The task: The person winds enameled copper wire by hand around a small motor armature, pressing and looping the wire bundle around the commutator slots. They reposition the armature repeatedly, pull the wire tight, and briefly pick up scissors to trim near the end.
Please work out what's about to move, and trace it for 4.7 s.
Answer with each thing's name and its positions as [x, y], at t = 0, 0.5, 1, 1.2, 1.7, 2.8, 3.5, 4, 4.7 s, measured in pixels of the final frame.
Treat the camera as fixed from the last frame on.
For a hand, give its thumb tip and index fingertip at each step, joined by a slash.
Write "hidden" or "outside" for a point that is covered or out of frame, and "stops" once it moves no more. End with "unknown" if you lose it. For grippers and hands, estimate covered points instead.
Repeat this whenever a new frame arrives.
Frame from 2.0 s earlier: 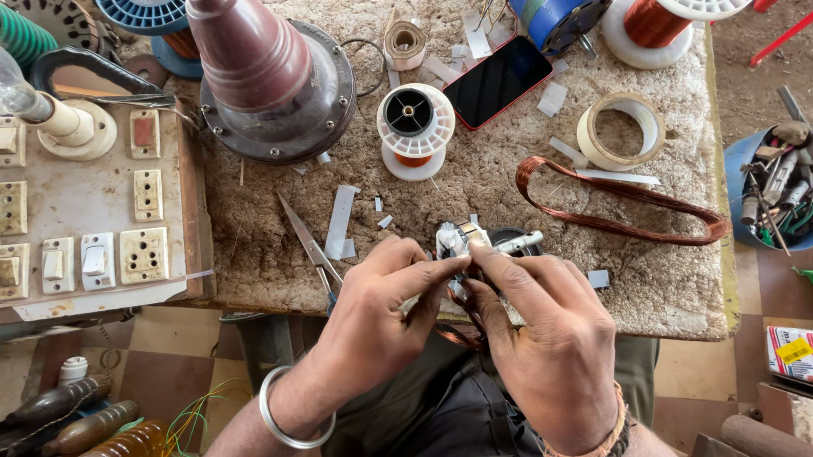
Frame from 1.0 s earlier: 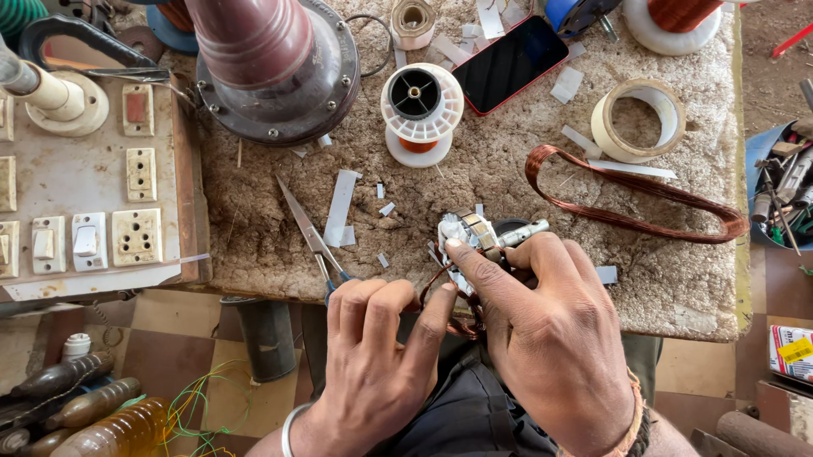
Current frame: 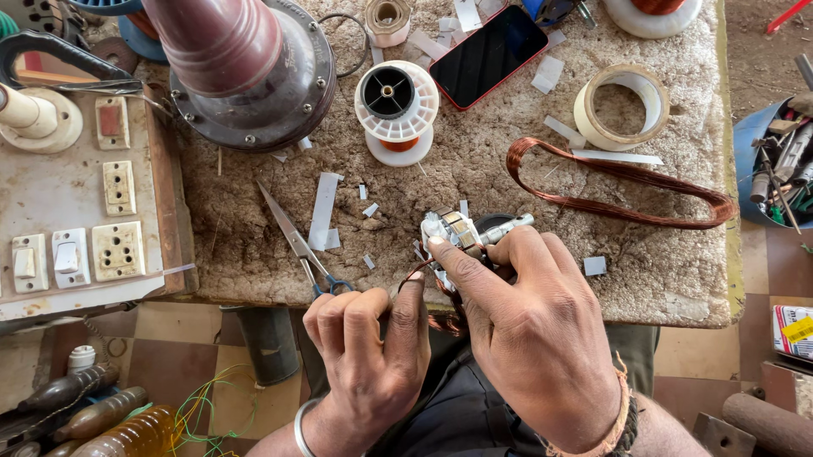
motor armature with shaft and white insulation: [455, 241] [453, 240] [447, 242] [445, 242] [445, 243] [434, 246] [424, 249] [420, 249] [399, 259]
copper wire coil bundle: [434, 305] [429, 302] [429, 307] [423, 308] [423, 304] [403, 328] [368, 327] [371, 321] [376, 332]
left hand: [415, 290]/[410, 272] [411, 306]/[385, 272] [409, 307]/[406, 284] [424, 332]/[401, 288] [415, 314]/[402, 306] [349, 359]/[342, 355] [283, 348]/[290, 347] [302, 329]/[288, 324] [248, 358]/[245, 323]
right hand: [464, 287]/[436, 238] [462, 284]/[434, 238] [461, 286]/[428, 240] [463, 289]/[428, 240] [454, 287]/[427, 241] [450, 285]/[422, 243] [443, 292]/[417, 246] [439, 290]/[415, 245] [423, 290]/[404, 249]

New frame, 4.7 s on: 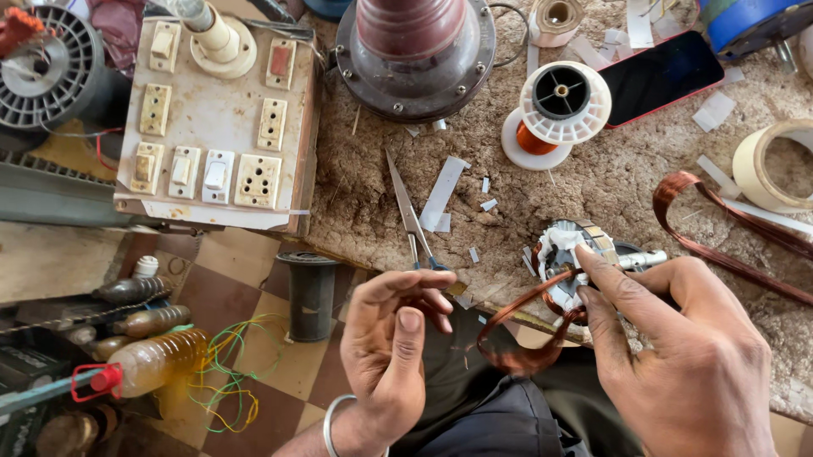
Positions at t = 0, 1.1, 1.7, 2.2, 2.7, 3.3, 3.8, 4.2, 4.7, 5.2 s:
motor armature with shaft and white insulation: [574, 263] [557, 259] [585, 288] [598, 284] [557, 250] [557, 253] [551, 256] [557, 256] [554, 252] [551, 252]
copper wire coil bundle: [528, 328] [508, 313] [527, 329] [541, 340] [509, 286] [517, 303] [499, 299] [474, 295] [481, 291] [506, 309]
left hand: [411, 315]/[412, 281] [464, 349]/[477, 332] unknown
right hand: [592, 300]/[587, 254] [574, 292]/[566, 253] [576, 307]/[572, 280] [602, 307]/[599, 284] [579, 285]/[578, 243] [582, 297]/[575, 251] [577, 298]/[573, 248] [581, 298]/[579, 254] [582, 292]/[577, 246] [577, 292]/[571, 243]

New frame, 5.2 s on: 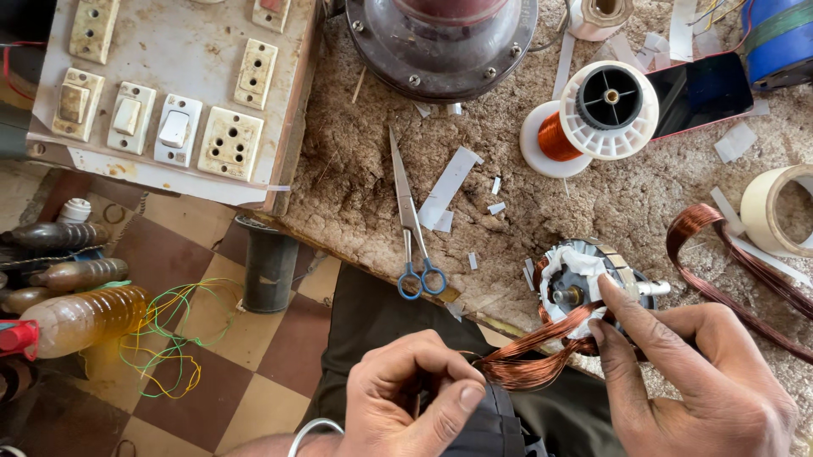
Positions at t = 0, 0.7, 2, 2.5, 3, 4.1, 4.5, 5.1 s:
motor armature with shaft and white insulation: [584, 287] [581, 289] [590, 302] [583, 303] [588, 304] [603, 288] [612, 278] [671, 331]
copper wire coil bundle: [533, 353] [536, 354] hidden hidden hidden hidden [544, 345] [577, 373]
left hand: [472, 395]/[464, 386] [483, 385]/[501, 378] [472, 388]/[483, 390] unknown
right hand: [606, 336]/[612, 282] [607, 339]/[612, 284] [585, 334]/[590, 286] [568, 328]/[572, 286] [569, 329]/[569, 289] unknown

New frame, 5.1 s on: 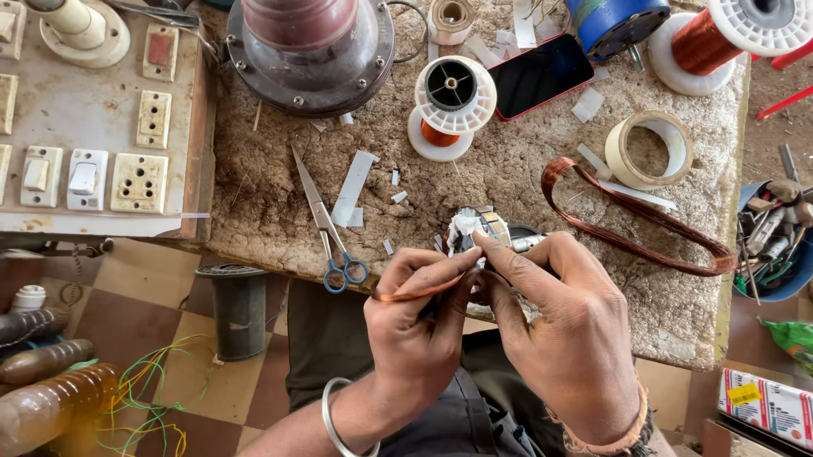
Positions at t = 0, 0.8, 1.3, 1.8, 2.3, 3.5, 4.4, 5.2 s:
motor armature with shaft and white insulation: [479, 241] [500, 236] [510, 241] [518, 246] [526, 245] [534, 239] [529, 246] [531, 245]
copper wire coil bundle: [419, 292] [438, 304] [444, 306] [473, 308] [539, 243] [558, 246] [544, 239] [542, 228]
left hand: [476, 280]/[478, 251] [491, 288]/[514, 268] [497, 296]/[522, 272] [516, 298]/[532, 276] [492, 292]/[537, 267] [502, 291]/[544, 267] [498, 286]/[532, 270] [504, 272]/[531, 266]
right hand: [496, 283]/[481, 231] [517, 284]/[547, 223] [507, 335]/[508, 311] [530, 314]/[547, 310] [574, 296]/[594, 272] [583, 281]/[595, 262] [562, 287]/[559, 274] [555, 272]/[556, 261]

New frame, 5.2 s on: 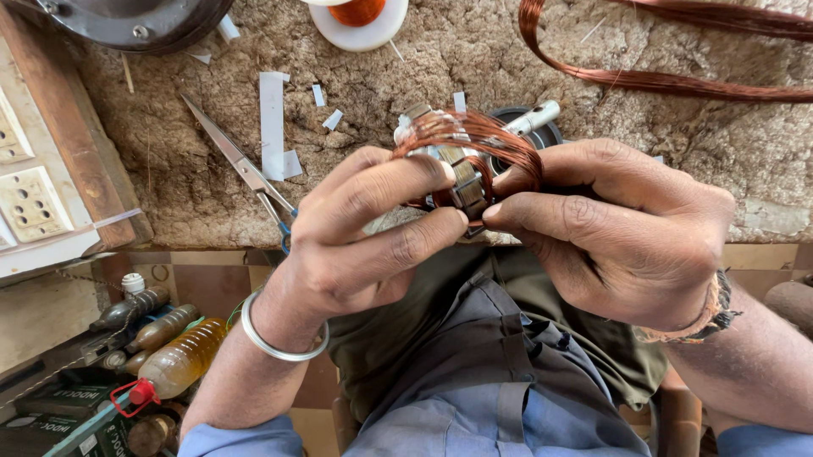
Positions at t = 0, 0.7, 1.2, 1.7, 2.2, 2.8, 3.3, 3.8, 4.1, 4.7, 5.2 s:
motor armature with shaft and white insulation: [460, 175] [440, 170] [436, 170] [440, 170] [443, 167] [450, 159] [455, 162] [450, 155] stops
copper wire coil bundle: [473, 140] [444, 125] [444, 126] [450, 121] [453, 117] [459, 108] [457, 116] [445, 101] [453, 106] [454, 138] [446, 119]
left hand: [431, 226]/[457, 217] [432, 221]/[423, 202] [407, 219]/[418, 195] [407, 217]/[409, 189] [404, 216]/[434, 201] [414, 203]/[449, 194] [414, 207]/[454, 198] [414, 200]/[447, 191] [433, 193]/[447, 188] [461, 216]/[437, 193] [460, 218]/[435, 200]
right hand: [514, 206]/[502, 196] [482, 198]/[464, 192] [488, 193]/[469, 191] [488, 194]/[473, 185] [491, 188]/[485, 173] [507, 179]/[496, 167] [512, 195]/[481, 181] [527, 167]/[490, 163] [513, 158]/[486, 161] [507, 231]/[478, 197] [528, 237]/[475, 197]

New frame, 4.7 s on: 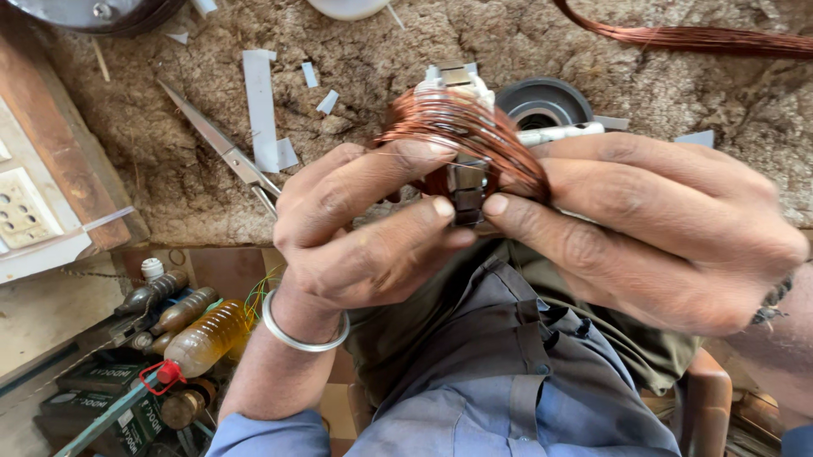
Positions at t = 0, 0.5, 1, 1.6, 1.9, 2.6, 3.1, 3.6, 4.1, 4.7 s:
motor armature with shaft and white insulation: [462, 150] [456, 153] [460, 153] [460, 151] [460, 150] [451, 147] [442, 165] [457, 172] [458, 177] [456, 194]
copper wire coil bundle: [464, 131] [453, 106] [451, 90] [447, 86] [451, 86] [455, 76] [451, 93] [465, 89] [443, 97] [411, 154]
left hand: [474, 225]/[442, 204] [472, 226]/[440, 210] [464, 221]/[436, 213] [467, 217]/[437, 209] [465, 216]/[438, 208] [453, 220]/[417, 211] [435, 223]/[401, 194] [435, 219]/[404, 193] [440, 232]/[407, 213] [440, 259]/[419, 250]
right hand: [530, 241]/[494, 205] [556, 247]/[491, 204] [530, 207]/[493, 196] [531, 209]/[492, 191] [574, 217]/[503, 200] [500, 209]/[489, 176] [491, 218]/[488, 181] [521, 219]/[532, 188] [535, 189]/[552, 140] [518, 216]/[525, 179]

